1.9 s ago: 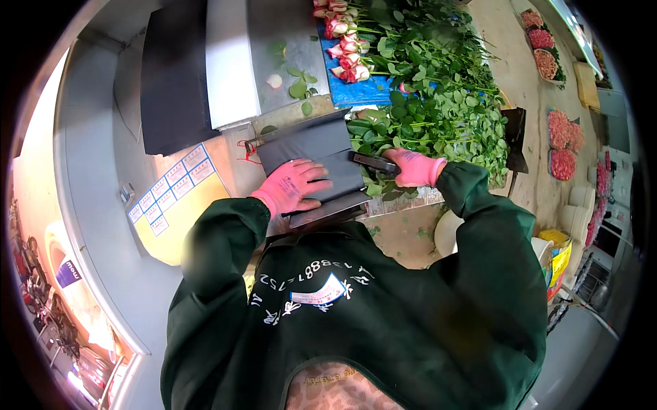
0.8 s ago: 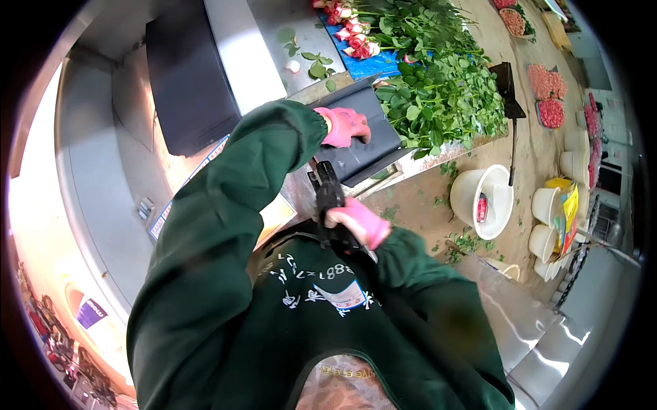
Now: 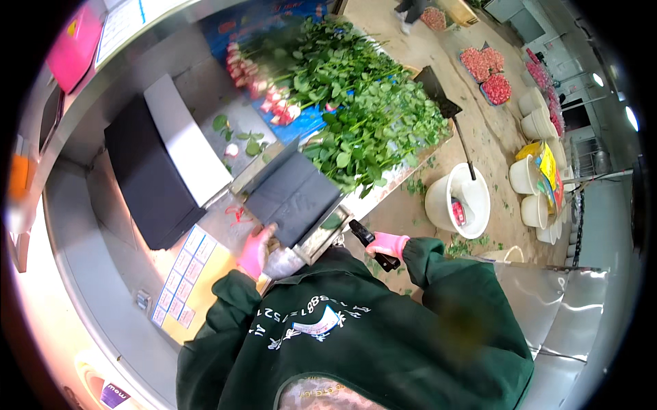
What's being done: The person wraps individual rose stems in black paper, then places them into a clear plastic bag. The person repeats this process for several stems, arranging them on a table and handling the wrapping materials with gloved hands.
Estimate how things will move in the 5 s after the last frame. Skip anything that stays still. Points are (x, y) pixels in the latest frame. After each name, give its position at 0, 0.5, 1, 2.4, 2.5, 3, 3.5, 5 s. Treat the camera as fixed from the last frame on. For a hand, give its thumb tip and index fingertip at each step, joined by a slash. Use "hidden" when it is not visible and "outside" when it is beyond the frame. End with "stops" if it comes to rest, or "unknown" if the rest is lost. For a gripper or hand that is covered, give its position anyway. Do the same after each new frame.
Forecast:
black plier stapler: (372, 244) (391, 177) (405, 120) (380, 116) (371, 103) (403, 152) (422, 153) (379, 142)
rose bouquet wrapped in black paper: (331, 169) (394, 117) (408, 123) (405, 126) (392, 114) (369, 111) (363, 111) (359, 111)
left hand: (271, 225)/(273, 226) (319, 177)/(298, 175) (363, 151)/(353, 140) (375, 125)/(369, 118) (373, 135)/(368, 133) (361, 141)/(361, 144) (355, 148)/(355, 151) (352, 142)/(347, 148)
right hand: (367, 255)/(368, 255) (407, 170)/(408, 173) (408, 128)/(402, 126) (389, 108)/(377, 106) (382, 100)/(372, 95) (414, 149)/(410, 147) (425, 161)/(422, 163) (381, 151)/(374, 146)

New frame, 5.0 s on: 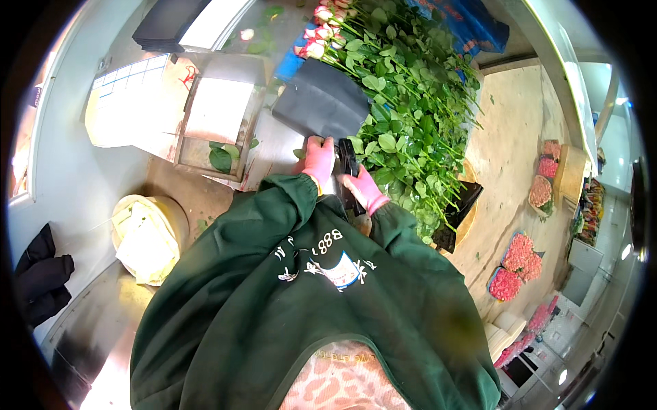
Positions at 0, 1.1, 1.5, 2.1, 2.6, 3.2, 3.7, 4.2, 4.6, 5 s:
black plier stapler: (349, 168) (154, 120) stops
rose bouquet wrapped in black paper: (364, 121) (362, 133) (362, 133) (362, 133) (362, 133) (364, 139) (364, 136) (392, 177) (373, 150) (356, 154)
white label with blue border: (338, 272) (338, 272) (177, 254) (350, 92) (340, 95) (325, 99) (325, 99) (339, 122) (321, 120) (312, 123)
long-handled stem cutter blade: (465, 210) (465, 210) (465, 210) (465, 210) (465, 210) (448, 241) (442, 250) (544, 274) (556, 245) (556, 238)
left hand: (331, 139)/(323, 140) (126, 200)/(133, 195) (135, 141)/(146, 138) (136, 139)/(145, 133) (210, 141)/(222, 134) (404, 210)/(429, 181) (414, 196)/(435, 184) (434, 249)/(459, 241) (437, 209)/(443, 184) (432, 199)/(431, 191)
right hand: (341, 177)/(345, 168) (151, 185)/(151, 180) (159, 221)/(184, 236) (346, 97)/(343, 106) (331, 87)/(318, 89) (415, 270)/(419, 264) (394, 311)/(400, 310) (574, 308)/(571, 309) (599, 278)/(596, 279) (602, 273)/(599, 271)

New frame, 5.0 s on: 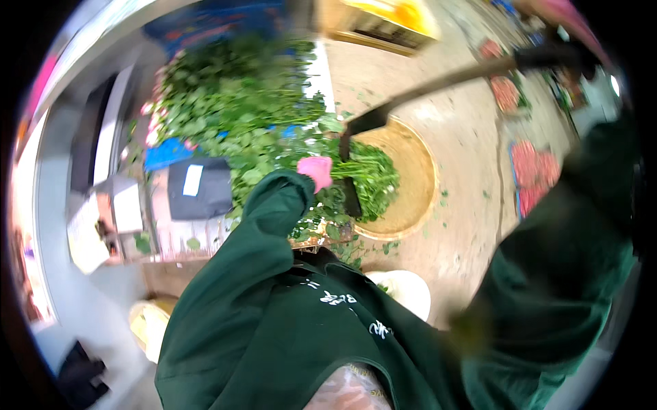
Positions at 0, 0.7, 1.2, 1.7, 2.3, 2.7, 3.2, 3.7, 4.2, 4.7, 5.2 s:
rose bouquet wrapped in black paper: (244, 182) (265, 171) (244, 187) (245, 177) (200, 193) (209, 194) (201, 189) (219, 209) (237, 201) (263, 186) (308, 192)
white label with blue border: (192, 180) (205, 174) (192, 190) (186, 187) (163, 196) (162, 194) (161, 193) (162, 201) (181, 195) (196, 205) (251, 201)
long-handled stem cutter blade: (431, 87) (396, 109) (360, 201) (361, 228) stops
yellow rubber band: hidden hidden hidden hidden hidden outside (237, 223) (275, 228) (323, 230) (354, 164) hidden
left hand: (325, 177)/(323, 170) (334, 180)/(336, 171) (325, 168)/(322, 163) (323, 182)/(320, 166) (253, 214)/(251, 178) (228, 201)/(220, 159) (243, 211)/(238, 172) (288, 245)/(291, 222) (294, 230)/(302, 207) (340, 189)/(340, 156) (264, 187)/(262, 169)
right hand: (529, 24)/(537, 42) (508, 8)/(512, 14) (441, 330)/(457, 299) (394, 220)/(399, 213) (388, 5)/(385, 5) (376, 5)/outside (232, 265)/(222, 244) (244, 169)/(251, 185) (339, 170)/(340, 191) (358, 214)/(350, 208) (310, 220)/(321, 214)

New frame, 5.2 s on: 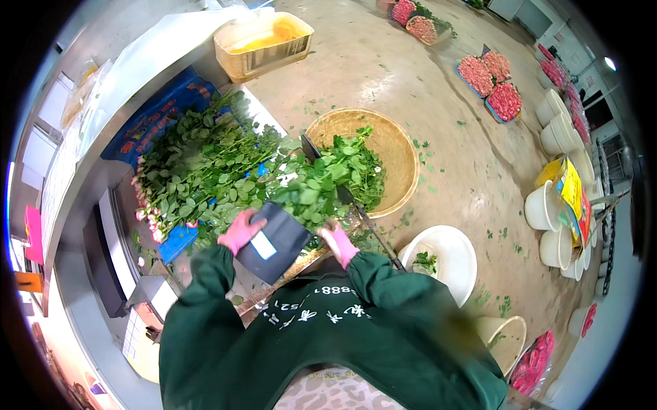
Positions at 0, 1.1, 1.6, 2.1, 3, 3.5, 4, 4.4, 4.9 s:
rose bouquet wrapped in black paper: (303, 210) (300, 205) (196, 188) (198, 193) (234, 208) (414, 271) (480, 309) stops
white label with blue border: (263, 245) hidden (299, 330) (297, 328) hidden hidden hidden hidden hidden
clear plastic sleeve: hidden (147, 56) (146, 47) (150, 42) (199, 174) (424, 254) (488, 302) (492, 308) (488, 304)
left hand: (263, 225)/(255, 213) (131, 88)/(132, 85) (141, 72)/(142, 73) (138, 54)/(136, 57) (267, 340)/(298, 337) (364, 272)/(365, 248) (485, 300)/(504, 270) (490, 306)/(504, 280) (496, 328)/(509, 323)
right hand: (315, 229)/(322, 220) (300, 244)/(297, 211) (188, 218)/(188, 149) (184, 216)/(192, 151) (231, 202)/(239, 178) (412, 275)/(414, 257) (487, 304)/(486, 297) (489, 301)/(487, 296) (483, 298)/(481, 294)

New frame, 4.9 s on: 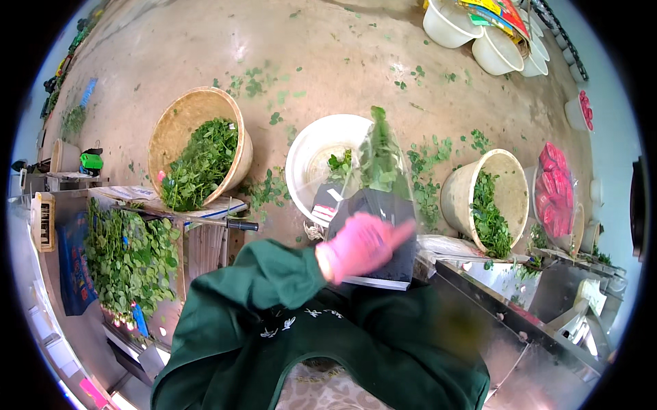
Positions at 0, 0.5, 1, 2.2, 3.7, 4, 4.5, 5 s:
rose bouquet wrapped in black paper: (378, 203) (372, 218) (316, 209) hidden hidden hidden hidden hidden
clear plastic sleeve: (378, 193) (373, 213) (315, 207) hidden hidden hidden hidden hidden
black paper sheet: (137, 371) (137, 371) (137, 371) (137, 371) (187, 341) (182, 345) (184, 352) (173, 362)
white cardboard strip: (129, 350) (129, 350) (129, 350) (129, 350) (133, 351) (133, 352) (140, 378) (159, 355)
left hand: (379, 238)/(402, 218) (331, 247)/(335, 220) (273, 270)/(272, 257) (201, 409)/(199, 408) (189, 362)/(172, 354) (187, 363)/(170, 355) (180, 362)/(171, 351) (171, 371)/(174, 366)
right hand: (364, 190)/(362, 184) (363, 195)/(363, 191) (324, 219)/(328, 220) (162, 390)/(156, 386) (157, 367)/(147, 357) (144, 365)/(143, 361) (155, 389)/(157, 391) (174, 365)/(160, 360)

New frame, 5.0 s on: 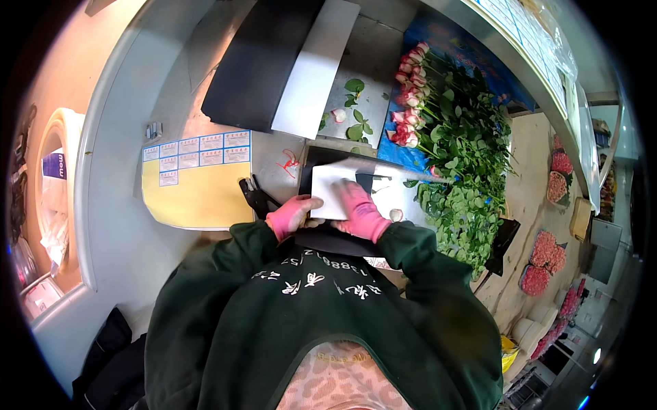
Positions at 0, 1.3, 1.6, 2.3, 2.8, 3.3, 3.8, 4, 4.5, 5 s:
white cardboard strip: (347, 176) (328, 187) (326, 175) (331, 172) (326, 180) (332, 157) (332, 176) (321, 180) (317, 180) (305, 194)
pink and white rose stem: (457, 154) (462, 163) (478, 197) (375, 228) (379, 229) stops
pink and white rose stem: hidden hidden (454, 155) (437, 187) (500, 181) (354, 219) (373, 225) stops
pink and white rose stem: hidden hidden hidden hidden hidden hidden (449, 123) (451, 125) (516, 168) (371, 225)
left hand: (320, 201)/(324, 203) (316, 173)/(324, 176) (309, 172)/(320, 176) (317, 228)/(317, 217) (313, 231)/(316, 221) (316, 223)/(309, 199) (311, 226)/(316, 210) (312, 227)/(319, 210) (311, 226)/(316, 209) (307, 230)/(311, 213)
right hand: (340, 219)/(343, 181) (423, 152)/(424, 146) (426, 204)/(428, 194) (393, 173)/(392, 171) (478, 178)/(482, 166) (328, 217)/(328, 206) (413, 143)/(412, 141) (419, 113)/(426, 106) (506, 168)/(514, 155) (424, 107)/(428, 97)

